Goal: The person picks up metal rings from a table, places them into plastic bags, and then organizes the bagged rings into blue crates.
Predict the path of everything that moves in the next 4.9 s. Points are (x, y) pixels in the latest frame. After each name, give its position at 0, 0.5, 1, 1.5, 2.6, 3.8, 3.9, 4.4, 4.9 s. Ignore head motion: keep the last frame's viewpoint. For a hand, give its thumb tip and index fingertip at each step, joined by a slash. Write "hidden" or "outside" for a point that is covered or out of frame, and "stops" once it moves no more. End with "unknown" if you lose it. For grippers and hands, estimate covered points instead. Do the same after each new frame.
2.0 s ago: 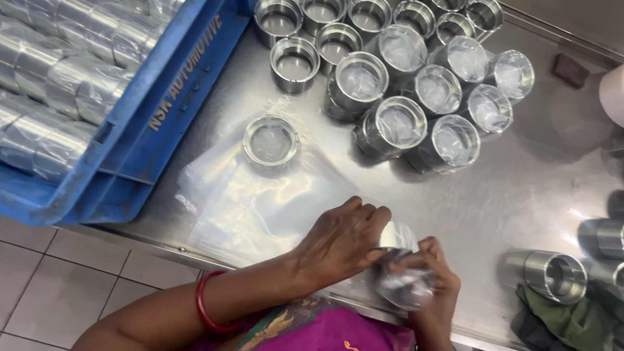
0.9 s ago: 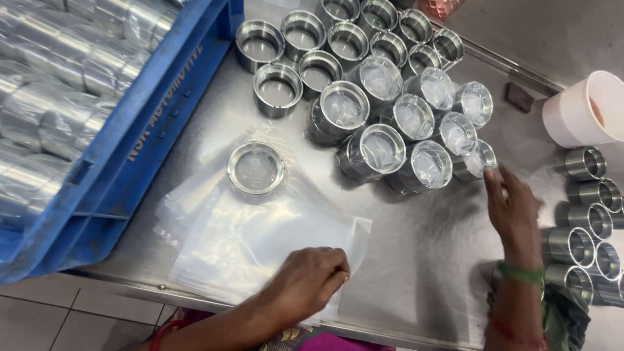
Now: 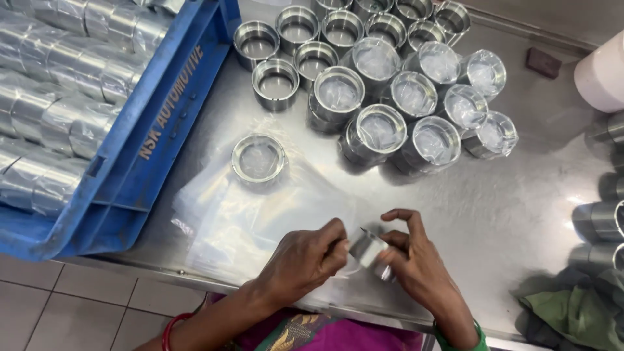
metal ring: (371, 253) (361, 252) (407, 239) (475, 234) (514, 122) stops
metal ring: outside outside outside outside (598, 141) (301, 239) (325, 256) (402, 245) (439, 280)
clear plastic bag: (336, 244) (363, 247) (407, 260) (478, 240) (517, 120) stops
clear plastic bag: hidden hidden hidden hidden (333, 217) (305, 240) (326, 257) (401, 269) (439, 281)
left hand: (347, 243)/(337, 244) (430, 297)/(423, 277) (391, 253)/(380, 230) (381, 290)/(388, 239) (358, 261)/(337, 250) (407, 278)/(400, 263) (414, 291)/(410, 272) (386, 246)/(382, 217) (415, 302)/(410, 248)
right hand: (384, 245)/(385, 228) (390, 268)/(411, 252) (408, 266)/(406, 255) (485, 216)/(480, 217) (536, 159)/(611, 144) (370, 266)/(380, 229) (383, 270)/(392, 244) (403, 265)/(401, 249) (452, 250)/(476, 236)

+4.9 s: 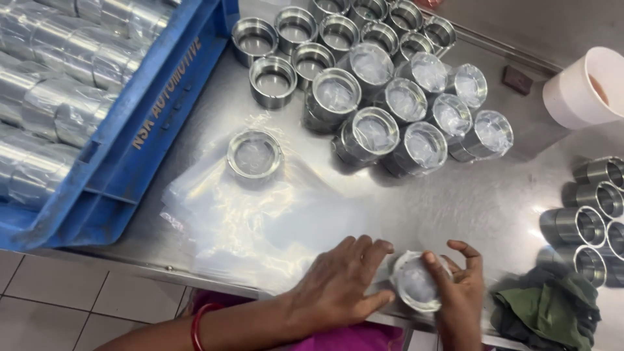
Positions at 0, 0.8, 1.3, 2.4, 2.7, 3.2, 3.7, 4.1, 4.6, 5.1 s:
metal ring: (419, 281) (459, 193) (459, 193) (459, 193) (459, 193) (459, 193) (459, 193) (459, 193) (433, 198) (445, 178)
metal ring: (603, 173) (603, 173) (605, 180) (474, 248) (402, 282) (376, 259) (406, 261) (427, 280) (459, 190) (467, 165)
clear plastic bag: (419, 281) (463, 192) (463, 192) (463, 192) (463, 192) (463, 192) (463, 192) (463, 192) hidden hidden
clear plastic bag: hidden (301, 236) (311, 245) (347, 251) (360, 264) (366, 257) (397, 282) (421, 277) (462, 189) (469, 164)
clear plastic bag: hidden hidden hidden hidden hidden hidden hidden hidden (310, 242) (340, 249)
left hand: (395, 305)/(391, 252) (323, 277)/(334, 261) (333, 262)/(335, 258) (358, 277)/(348, 278) (354, 263)/(346, 268) (426, 297)/(412, 299) (368, 269)/(369, 250) (414, 321)/(400, 264) (357, 283)/(354, 274) (344, 284)/(340, 282)
right hand: (429, 255)/(451, 243) (558, 177)/(611, 184) (549, 173)/(597, 179) (422, 259)/(455, 224) (371, 287)/(392, 246) (374, 289)/(390, 262) (387, 286)/(385, 280) (409, 273)/(423, 253) (482, 177)/(476, 185) (486, 187)/(512, 150)

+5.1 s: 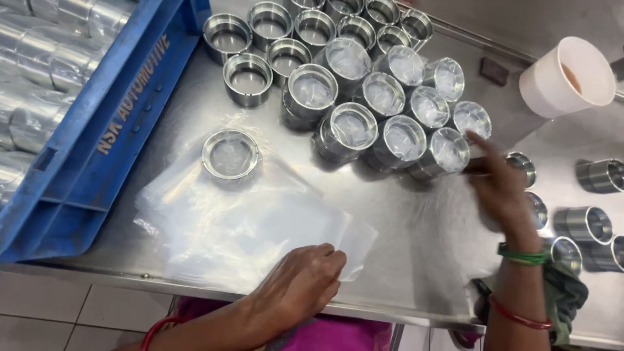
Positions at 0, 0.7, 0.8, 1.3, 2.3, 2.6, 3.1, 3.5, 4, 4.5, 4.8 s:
metal ring: (520, 170) (410, 270) (395, 275) (333, 248) (423, 266) (391, 208) (370, 194) stops
metal ring: (533, 212) (533, 212) (533, 212) (533, 212) (533, 212) (533, 212) (491, 216) (406, 293) (329, 259) (379, 261) (391, 264)
clear plastic bag: (327, 244) (339, 253) (342, 257) (345, 240) (422, 265) (391, 207) (374, 193) stops
clear plastic bag: hidden hidden hidden hidden hidden hidden (316, 248) (345, 266) (341, 259) (390, 287) (393, 268)
left hand: (332, 278)/(328, 277) (359, 254)/(354, 257) (357, 252)/(350, 254) (424, 272)/(409, 264) (381, 310)/(382, 257) (335, 280)/(337, 272) (337, 287)/(329, 284) (346, 276)/(338, 276) (405, 281)/(398, 272) (352, 276)/(351, 244) (388, 294)/(373, 256)
right hand: (469, 171)/(493, 133) (388, 275)/(411, 228) (381, 273)/(399, 226) (367, 270)/(386, 233) (421, 253)/(436, 237) (404, 192)/(411, 177) (463, 222)/(497, 195) (398, 306)/(397, 250) (365, 280)/(391, 247) (375, 282)/(378, 276) (373, 296)/(395, 264)

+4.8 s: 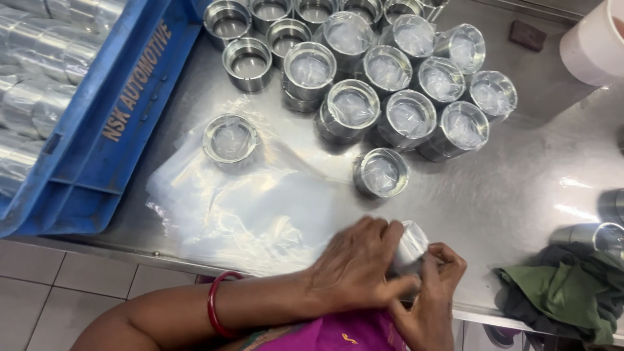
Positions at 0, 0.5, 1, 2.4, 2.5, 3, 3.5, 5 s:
metal ring: (381, 174) (381, 174) (369, 162) (364, 168) stops
metal ring: (408, 246) (423, 197) (387, 150) (384, 155) stops
metal ring: hidden (587, 108) (587, 108) (400, 258) (389, 256) (405, 248) (422, 239) (442, 181)
metal ring: hidden (621, 186) (621, 186) (621, 186) (621, 186) (621, 186) (621, 186) (438, 249)
clear plastic bag: (409, 250) (419, 197) (386, 147) (386, 154) stops
clear plastic bag: hidden hidden (335, 226) (356, 242) (354, 241) (434, 258) (423, 256) (446, 180)
left hand: (408, 279)/(393, 240) (345, 266)/(353, 243) (352, 271)/(360, 266) (373, 241)/(369, 244) (371, 237)/(362, 238) (432, 276)/(424, 254) (407, 255)/(400, 231) (361, 267)/(349, 264)
right hand: (394, 281)/(418, 249) (437, 182)/(433, 190) (390, 195)/(427, 142) (397, 272)/(407, 227) (393, 250)/(409, 229) (400, 259)/(410, 249) (405, 276)/(415, 251) (410, 258)/(449, 222)

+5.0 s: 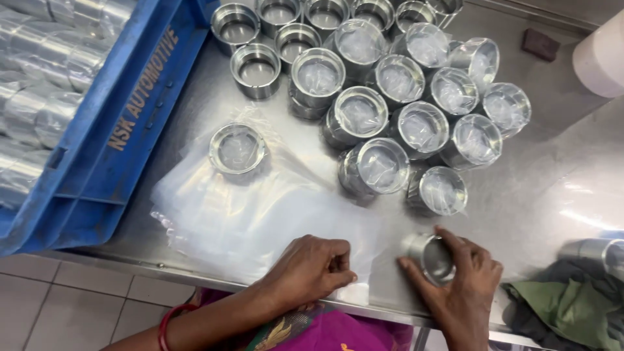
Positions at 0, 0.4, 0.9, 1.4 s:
metal ring: (431, 258) (372, 271) (307, 240) (388, 239)
clear plastic bag: (341, 249) (333, 251) (346, 230) (394, 268)
left hand: (353, 275)/(340, 271) (344, 261)/(335, 262) (416, 272)/(406, 258) (360, 257)/(360, 232)
right hand: (402, 264)/(441, 227) (365, 282)/(383, 235) (367, 263)/(406, 217) (390, 270)/(394, 257)

